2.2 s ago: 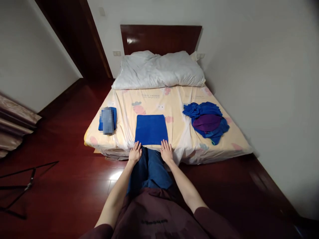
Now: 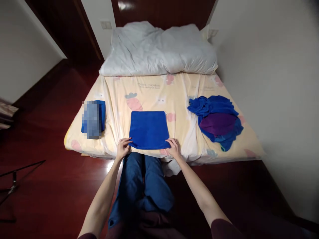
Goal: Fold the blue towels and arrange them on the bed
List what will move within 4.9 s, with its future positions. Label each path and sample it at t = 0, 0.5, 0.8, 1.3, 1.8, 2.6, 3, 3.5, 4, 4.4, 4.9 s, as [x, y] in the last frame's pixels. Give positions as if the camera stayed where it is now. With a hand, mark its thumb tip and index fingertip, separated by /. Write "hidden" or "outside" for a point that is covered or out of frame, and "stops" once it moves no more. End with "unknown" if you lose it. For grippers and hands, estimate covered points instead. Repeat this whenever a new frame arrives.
right hand: [169, 145]/[165, 140] [169, 142]/[166, 139] [171, 142]/[167, 139] [170, 140]/[170, 143] [171, 142]/[172, 147] [173, 141]/[175, 147] [172, 143]/[174, 147] [169, 141]/[168, 140] [168, 145]/[164, 139] [172, 145]/[167, 138] [171, 140]/[170, 139]

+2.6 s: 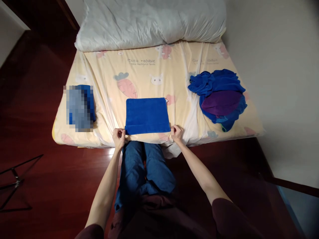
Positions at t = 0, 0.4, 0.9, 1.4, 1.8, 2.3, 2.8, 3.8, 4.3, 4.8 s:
left hand: [124, 129]/[123, 133] [126, 128]/[124, 130] [128, 137]/[129, 130] [127, 133]/[129, 125] [127, 129]/[128, 126] [125, 127]/[126, 128] [125, 127]/[124, 126] [131, 132]/[129, 124] [127, 130]/[130, 123] [127, 129]/[128, 125]
right hand: [172, 127]/[175, 132] [171, 128]/[174, 133] [168, 127]/[167, 126] [167, 131]/[162, 125] [171, 131]/[165, 124] [170, 126]/[169, 125] [170, 125]/[170, 124] [164, 130]/[164, 122] [169, 129]/[164, 124] [170, 129]/[166, 124]

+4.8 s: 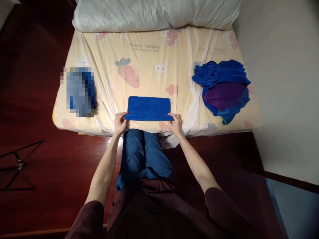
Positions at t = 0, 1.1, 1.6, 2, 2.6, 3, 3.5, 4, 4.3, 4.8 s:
blue towel: [149, 109] [149, 112] [149, 112] [150, 113] [149, 118] [149, 118] [149, 117] [147, 117] [146, 114] [124, 94]
left hand: [128, 116]/[129, 113] [127, 116]/[124, 115] [136, 120]/[137, 111] [130, 121]/[136, 113] [128, 118]/[127, 115] [128, 117]/[126, 115] [132, 120]/[132, 123] [133, 115]/[134, 119] [131, 112]/[130, 113] [103, 93]/[101, 90]
right hand: [170, 119]/[167, 114] [170, 116]/[173, 114] [166, 119]/[165, 111] [170, 118]/[166, 113] [170, 118]/[171, 119] [169, 117]/[171, 118] [168, 115]/[169, 115] [162, 121]/[160, 112] [162, 121]/[160, 114] [136, 117]/[136, 112]

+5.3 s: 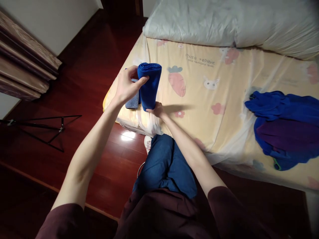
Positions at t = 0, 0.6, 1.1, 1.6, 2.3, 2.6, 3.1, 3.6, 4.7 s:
long blue towel: [275, 106] [275, 106] [275, 106] [275, 106] [275, 106] [275, 106] [286, 102] [206, 135] [186, 164]
left hand: [148, 78]/[142, 74] [148, 81]/[141, 70] [160, 117]/[165, 116] [150, 107]/[152, 109] [190, 129]/[187, 132] [191, 130]/[197, 124] [190, 131]/[197, 124] [187, 136]/[192, 129] [172, 193]/[176, 189]

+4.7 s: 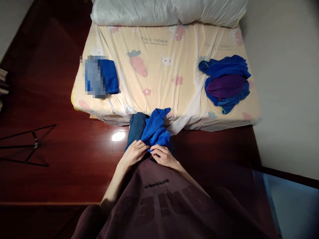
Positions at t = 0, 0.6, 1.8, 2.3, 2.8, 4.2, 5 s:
long blue towel: [156, 129] [142, 139] [94, 158] [96, 159] [104, 145] [170, 104] [167, 75]
left hand: [147, 151]/[150, 148] [109, 143]/[112, 144] unknown
right hand: [153, 153]/[152, 156] [163, 153]/[164, 161] [161, 140]/[157, 138] [164, 131]/[161, 130] [190, 110]/[188, 109] [253, 88]/[251, 86] unknown

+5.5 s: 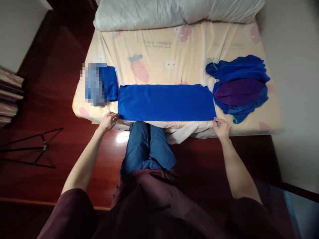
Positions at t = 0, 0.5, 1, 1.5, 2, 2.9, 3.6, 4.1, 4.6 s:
long blue towel: [165, 103] [164, 101] [164, 101] [164, 101] [164, 101] [158, 100] [158, 96] stops
left hand: [118, 117]/[120, 117] [113, 99]/[117, 99] [107, 97]/[108, 96] [108, 100]/[108, 96] [123, 85]/[122, 82] [122, 78]/[118, 77] [136, 83]/[129, 77] [141, 87]/[134, 79] [154, 103]/[152, 95]
right hand: [214, 121]/[212, 121] [195, 124]/[195, 118] [207, 109]/[208, 103] [220, 98]/[223, 95] [207, 86]/[206, 84] unknown

